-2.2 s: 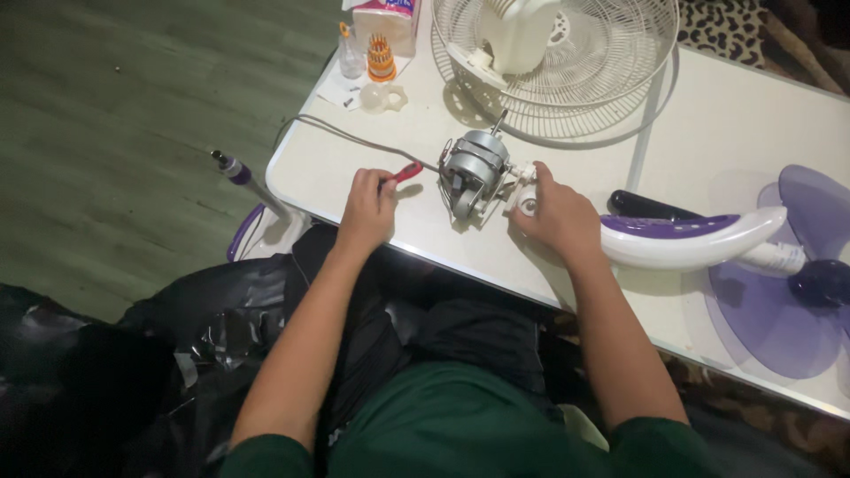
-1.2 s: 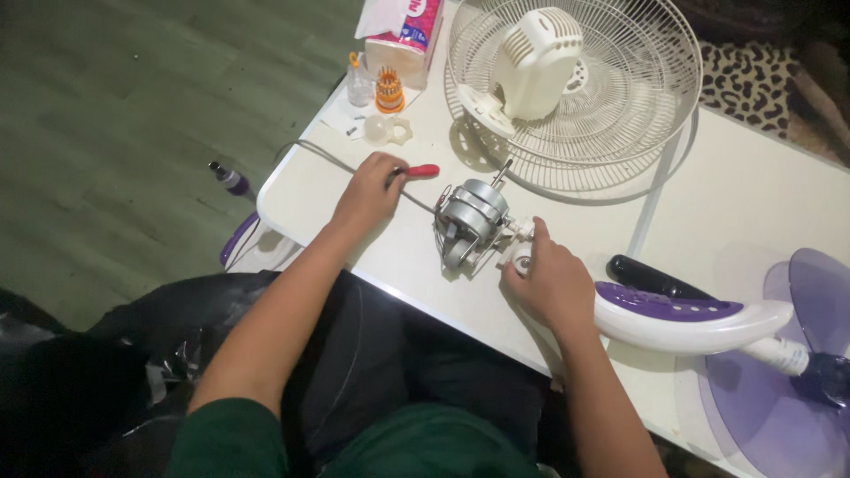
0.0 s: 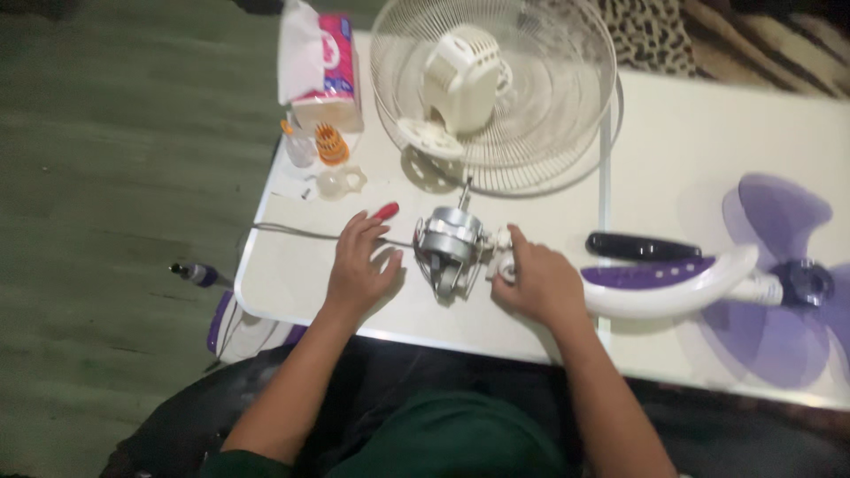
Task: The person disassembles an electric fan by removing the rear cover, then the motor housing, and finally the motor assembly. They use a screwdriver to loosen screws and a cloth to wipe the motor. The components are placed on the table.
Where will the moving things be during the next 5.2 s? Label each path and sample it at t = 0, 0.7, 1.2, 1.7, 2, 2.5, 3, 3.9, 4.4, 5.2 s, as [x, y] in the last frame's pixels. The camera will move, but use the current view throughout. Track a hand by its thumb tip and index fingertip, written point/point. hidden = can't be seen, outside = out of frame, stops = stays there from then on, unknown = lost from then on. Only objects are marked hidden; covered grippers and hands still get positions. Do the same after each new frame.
green and gray cloth: outside outside outside outside outside outside [563, 347] [518, 250] [513, 236] [516, 222]
silver fan motor on white and purple neck: [452, 239] [452, 239] [452, 239] [452, 239] [452, 239] [452, 239] [452, 239] hidden hidden [452, 220]
left hand: [398, 254]/[386, 229] [453, 285]/[450, 266] [449, 285]/[453, 269] [459, 276]/[445, 269] [490, 303]/[488, 292] [511, 322]/[505, 315] [499, 314]/[500, 291] [481, 250]/[483, 226] [474, 241]/[468, 225] [460, 225]/[455, 195]
right hand: [498, 280]/[514, 227] [485, 277]/[501, 226] [485, 277]/[500, 227] [483, 282]/[500, 228] [549, 343]/[561, 319] outside [586, 347]/[605, 330] [469, 257]/[491, 207] [484, 233]/[490, 205] [517, 217]/[517, 204]

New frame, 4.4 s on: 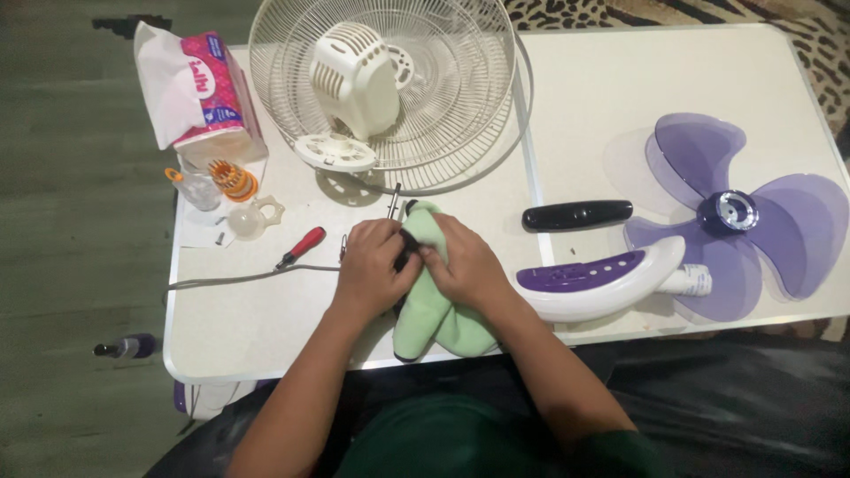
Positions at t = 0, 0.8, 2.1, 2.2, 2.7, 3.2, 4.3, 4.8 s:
green and gray cloth: [436, 292] [436, 273] [462, 256] [463, 255] [445, 282] [527, 227] [451, 236] [444, 259]
left hand: [417, 257]/[406, 242] [399, 243]/[385, 212] [408, 252]/[403, 247] [405, 238]/[403, 238] [424, 228]/[423, 220] [389, 245]/[370, 217] [380, 263]/[366, 221] [375, 264]/[365, 225]
right hand: [424, 249]/[424, 216] [455, 222]/[452, 206] [512, 240]/[513, 191] [518, 238]/[522, 191] [426, 256]/[427, 201] [551, 186]/[550, 168] [428, 243]/[417, 223] [421, 262]/[401, 240]

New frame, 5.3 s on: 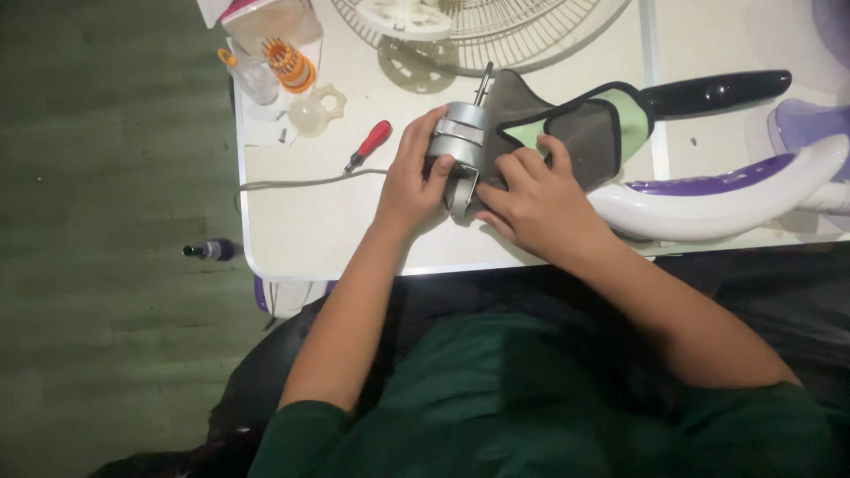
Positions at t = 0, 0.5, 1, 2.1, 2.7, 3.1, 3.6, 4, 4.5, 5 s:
green and gray cloth: [564, 137] [559, 133] [566, 127] [562, 135] [569, 133] [569, 129] [575, 122] [568, 122] stops
silver fan motor on white and purple neck: [461, 143] [463, 142] [465, 135] [462, 139] [472, 137] [470, 139] [475, 135] stops
left hand: [452, 154]/[440, 110] [453, 150]/[441, 107] [467, 189]/[442, 156] [482, 208]/[453, 144] [485, 197]/[459, 137] [488, 196]/[461, 140] [490, 198]/[460, 141] [491, 201]/[461, 142] [494, 200]/[463, 143] [487, 200]/[458, 143]
right hand: [485, 221]/[485, 194] [515, 221]/[505, 202] [511, 204]/[502, 183] [508, 213]/[489, 192] [504, 211]/[493, 184] [508, 210]/[499, 189] [558, 172]/[555, 162] [515, 196]/[505, 175] [498, 202]/[500, 184] [611, 108]/[595, 106]

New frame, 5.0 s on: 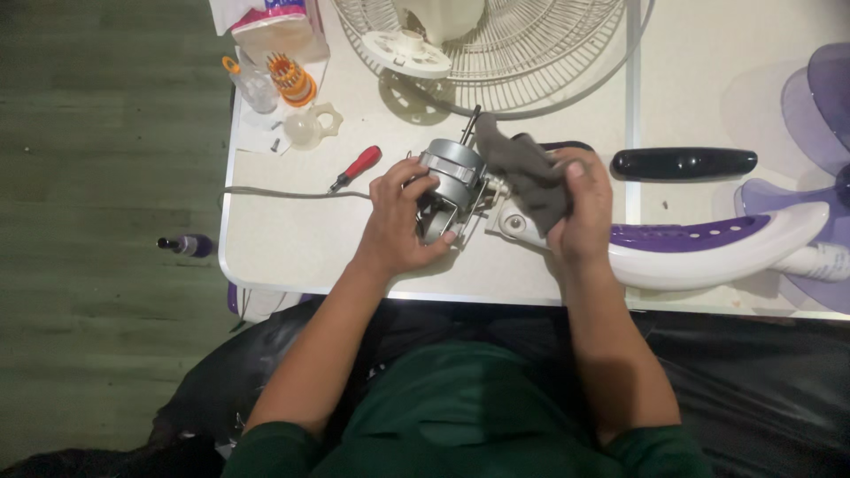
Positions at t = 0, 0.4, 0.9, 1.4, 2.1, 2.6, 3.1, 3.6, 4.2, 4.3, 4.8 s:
red-handled screwdriver: [357, 167] [357, 167] [357, 167] [357, 167] [357, 167] [357, 167] [357, 167] [357, 167] [361, 161] [357, 154] [425, 192]
green and gray cloth: [534, 173] [610, 166] [673, 229] [605, 232] [613, 235] [610, 238] [603, 232] [606, 232] [603, 224] stops
left hand: [453, 236]/[432, 179] [452, 234]/[429, 177] [449, 235]/[426, 183] [407, 191]/[400, 160] [425, 202]/[408, 158] [401, 181]/[406, 159] [424, 199]/[407, 157] [450, 210]/[419, 134] [357, 176]/[352, 160] [351, 166]/[348, 153] [417, 211]/[418, 176]
right hand: [575, 168]/[561, 164] [720, 187]/[687, 172] [777, 308]/[757, 288] [660, 260]/[651, 253] [554, 278]/[576, 235] [538, 260]/[526, 209] [543, 248]/[530, 196] [547, 255]/[532, 197] [513, 253]/[532, 189] [518, 244]/[535, 188] [523, 235]/[541, 187]

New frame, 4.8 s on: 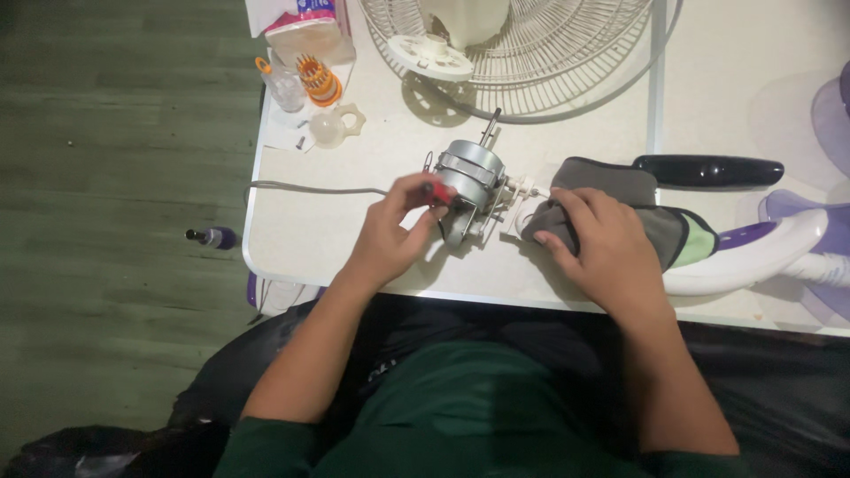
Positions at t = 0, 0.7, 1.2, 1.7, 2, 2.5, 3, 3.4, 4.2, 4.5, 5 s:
red-handled screwdriver: [441, 194] [430, 235] [434, 236] [483, 249] [495, 244] [496, 228] [480, 221] [495, 224] [488, 224] [500, 228] [496, 226]
left hand: [433, 213]/[435, 178] [418, 247]/[426, 224] [429, 244]/[437, 222] [469, 254]/[492, 222] [476, 253]/[490, 223] [441, 215]/[427, 166] [442, 216]/[427, 167] [442, 217]/[428, 166] [443, 216]/[429, 166] [447, 219]/[427, 165] [451, 227]/[429, 170]
right hand: [538, 238]/[557, 191] [537, 238]/[556, 193] [537, 239]/[556, 193] [487, 279]/[502, 234] [495, 254]/[511, 232] [505, 239]/[509, 218] [492, 243]/[490, 223] [506, 240]/[511, 223] [498, 244]/[502, 225] [509, 244]/[519, 226] [502, 242]/[509, 222]

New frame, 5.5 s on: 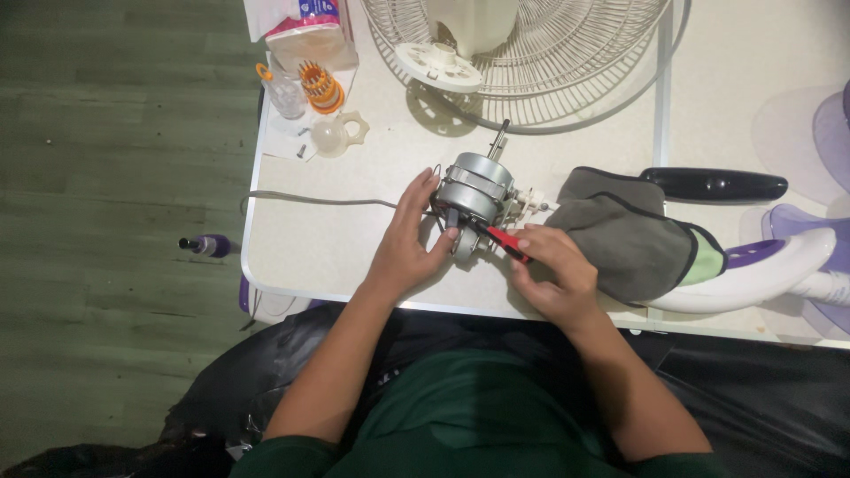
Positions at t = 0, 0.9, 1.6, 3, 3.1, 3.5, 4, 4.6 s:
red-handled screwdriver: [505, 240] [496, 233] [495, 233] [496, 233] [498, 232] [486, 230] [487, 228] [496, 229]
left hand: [453, 233]/[435, 177] [426, 235]/[418, 225] [310, 403]/[269, 412] [446, 225]/[429, 193] stops
right hand: [513, 258]/[522, 241] [503, 247]/[510, 231] [501, 245]/[508, 229] [503, 242]/[507, 224] [505, 241]/[509, 223] [497, 245]/[493, 225] [498, 242]/[495, 223] [500, 239]/[505, 222]

